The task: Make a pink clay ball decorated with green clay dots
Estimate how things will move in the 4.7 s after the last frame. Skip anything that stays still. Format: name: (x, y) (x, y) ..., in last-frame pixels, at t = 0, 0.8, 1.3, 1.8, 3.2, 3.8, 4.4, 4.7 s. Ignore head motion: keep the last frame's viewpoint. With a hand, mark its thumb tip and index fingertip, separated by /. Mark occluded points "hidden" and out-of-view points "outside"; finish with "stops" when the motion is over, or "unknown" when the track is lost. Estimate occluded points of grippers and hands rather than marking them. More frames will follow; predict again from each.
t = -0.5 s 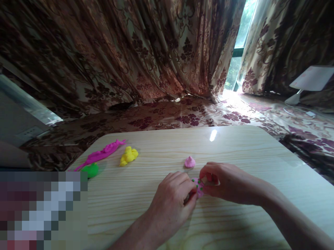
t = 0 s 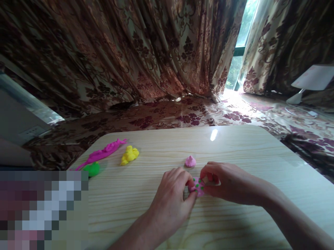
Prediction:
pink clay disc with green dots: (198, 186) (198, 186) (196, 185) (194, 185) (195, 178) (196, 177) (194, 175) (193, 173)
left hand: (193, 192)/(194, 192) (193, 188)/(194, 192) (185, 176)/(188, 180) (186, 183)/(191, 181) (190, 175)/(195, 177) (190, 174)/(198, 177) (191, 175)/(201, 177) (190, 173)/(199, 176)
right hand: (207, 188)/(207, 187) (207, 189)/(207, 186) (208, 191)/(205, 183) (202, 190)/(201, 183) (199, 166)/(199, 176) (199, 169)/(198, 177) (196, 175)/(194, 172) (199, 166)/(195, 167)

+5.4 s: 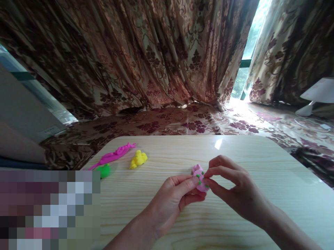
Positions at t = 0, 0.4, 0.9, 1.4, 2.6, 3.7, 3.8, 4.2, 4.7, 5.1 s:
pink clay disc with green dots: (202, 181) (202, 181) (203, 178) (200, 180) (203, 190) (205, 188) (205, 188) (202, 180) stops
left hand: (197, 179)/(206, 184) (197, 179)/(206, 183) (201, 186)/(206, 182) (200, 184)/(206, 182) (201, 179)/(211, 189) (201, 184)/(210, 185) (202, 186)/(210, 185) (201, 188)/(208, 183) (199, 185)/(207, 185) (199, 185)/(209, 186)
right hand: (208, 181)/(205, 182) (209, 179)/(205, 180) (210, 172)/(209, 180) (210, 175)/(209, 177) (206, 185)/(204, 189) (208, 180)/(207, 185) (209, 178)/(205, 182) (210, 178)/(206, 178) (211, 175)/(208, 180) (207, 183)/(204, 185)

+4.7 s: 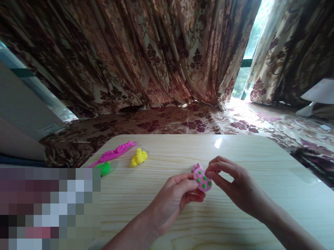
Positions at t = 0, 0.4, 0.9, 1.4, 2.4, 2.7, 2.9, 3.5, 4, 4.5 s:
pink clay disc with green dots: (202, 179) (203, 180) (202, 175) (204, 179) (197, 154) (197, 160) (196, 158) (197, 158) (201, 160) (203, 171)
left hand: (199, 183)/(208, 183) (200, 183)/(209, 184) (203, 184)/(209, 177) (195, 174)/(203, 175) (190, 150)/(195, 153) (191, 156)/(199, 159) (193, 158)/(200, 160) (197, 160)/(202, 160) (193, 159)/(203, 162) (198, 162)/(201, 167)
right hand: (211, 174)/(209, 179) (208, 181)/(204, 184) (213, 168)/(205, 170) (214, 165)/(207, 159) (206, 148)/(200, 143) (205, 155)/(200, 152) (209, 159)/(204, 156) (213, 153)/(208, 144) (210, 157)/(205, 151) (209, 159)/(205, 154)

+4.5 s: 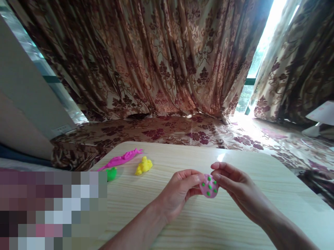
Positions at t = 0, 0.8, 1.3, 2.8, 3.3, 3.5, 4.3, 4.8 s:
pink clay disc with green dots: (209, 186) (208, 187) (209, 187) (213, 197) (212, 187) (205, 175) stops
left hand: (205, 176)/(208, 181) (206, 179)/(209, 185) (204, 174)/(209, 186) (211, 187)/(213, 192) (204, 175)/(212, 184) (197, 169)/(204, 175) (204, 181)/(204, 187) (203, 178)/(200, 178)
right hand: (215, 174)/(211, 168) (214, 176)/(209, 187) (215, 175)/(214, 189) (211, 182)/(214, 194) (216, 174)/(215, 187) (218, 175)/(216, 162) (211, 177)/(211, 174) (212, 178)/(211, 178)

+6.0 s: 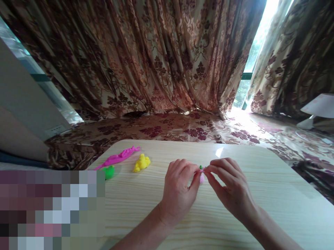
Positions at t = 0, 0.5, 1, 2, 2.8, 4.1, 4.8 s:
pink clay disc with green dots: (201, 169) (202, 169) (203, 166) (202, 167) (202, 171) (180, 166) (180, 166)
right hand: (209, 175)/(206, 172) (212, 174)/(210, 172) (213, 172)/(211, 165) (212, 175)/(207, 170) (213, 176)/(208, 174) (206, 176)/(201, 168) (206, 179)/(202, 179)

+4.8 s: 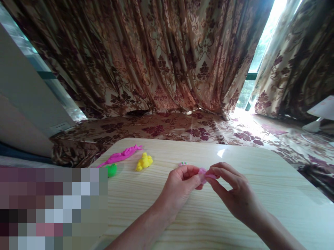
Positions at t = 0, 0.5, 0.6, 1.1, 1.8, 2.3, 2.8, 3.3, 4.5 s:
pink clay disc with green dots: (183, 165) (183, 165) (183, 165) (186, 169) (209, 177) (214, 172) (213, 178) (212, 175) (213, 166)
small plain pink clay piece: (205, 176) (208, 172) (208, 176) (208, 182) (210, 186) (208, 182) (208, 183) (207, 181) (208, 172)
left hand: (205, 172)/(204, 175) (184, 160)/(183, 158) (179, 158)/(179, 154) (186, 171)/(189, 157) (209, 184)/(208, 159) (211, 184)/(207, 174) (208, 187)/(208, 177) (207, 183)/(207, 174) (212, 177)/(208, 167)
right hand: (211, 180)/(207, 180) (214, 174)/(210, 175) (214, 175)/(210, 177) (212, 178)/(208, 181) (215, 168)/(213, 171) (219, 168)/(217, 167) (216, 173)/(214, 173) (217, 180)/(213, 176) (220, 164)/(215, 163)

